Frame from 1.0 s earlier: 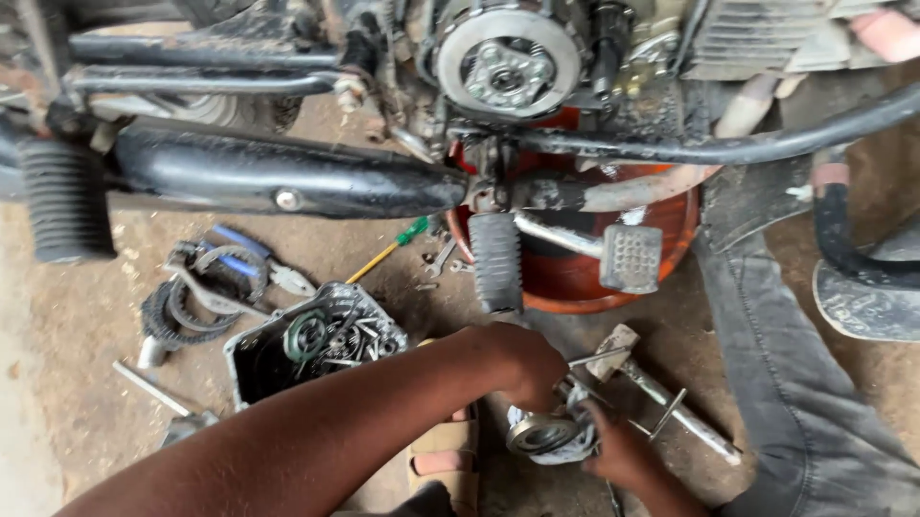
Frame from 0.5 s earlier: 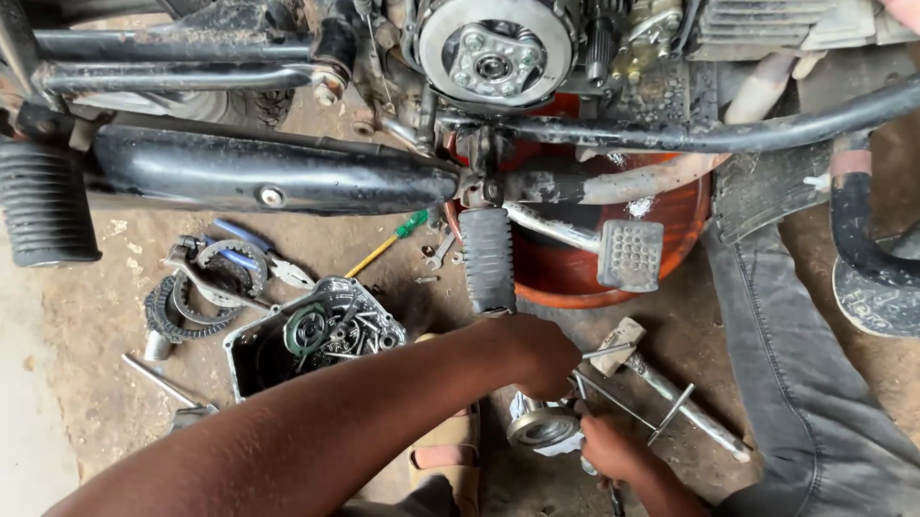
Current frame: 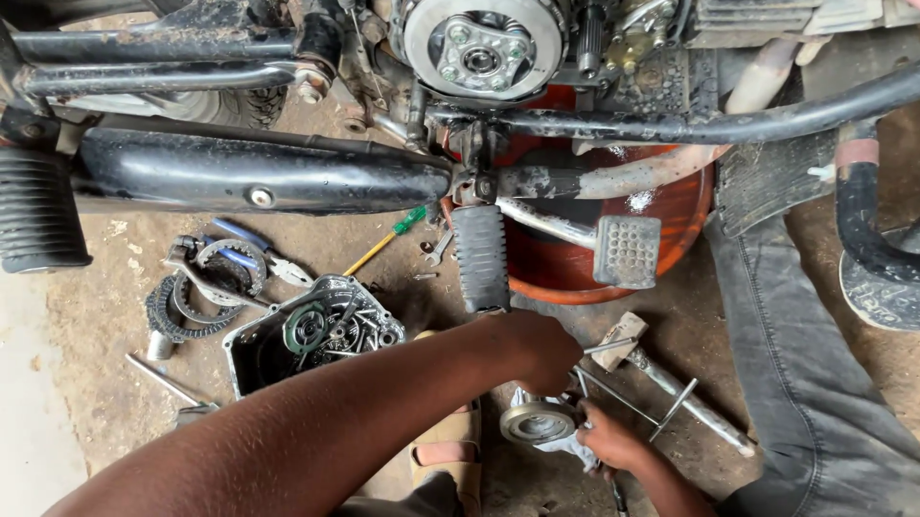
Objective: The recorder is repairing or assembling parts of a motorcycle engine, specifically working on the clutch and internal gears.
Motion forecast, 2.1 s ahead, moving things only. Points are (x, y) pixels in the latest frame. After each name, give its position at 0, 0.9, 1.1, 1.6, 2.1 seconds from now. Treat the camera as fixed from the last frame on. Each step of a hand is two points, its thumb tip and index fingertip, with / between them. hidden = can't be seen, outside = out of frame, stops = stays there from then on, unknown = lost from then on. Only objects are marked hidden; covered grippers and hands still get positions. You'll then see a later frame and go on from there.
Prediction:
round metal rotor with shaft: (539, 421) (534, 422) (549, 427) (692, 344) (611, 176)
light grey cloth rag: (575, 447) (556, 449) (556, 449) (556, 449) hidden
left hand: (550, 385)/(539, 381) (538, 383)/(529, 374) (542, 380)/(539, 367) (609, 377)/(629, 333) (544, 200)/(525, 157)
right hand: (579, 434)/(585, 404) (552, 421)/(552, 396) (572, 423)/(578, 389) (710, 364)/(743, 333) (658, 183)/(669, 128)

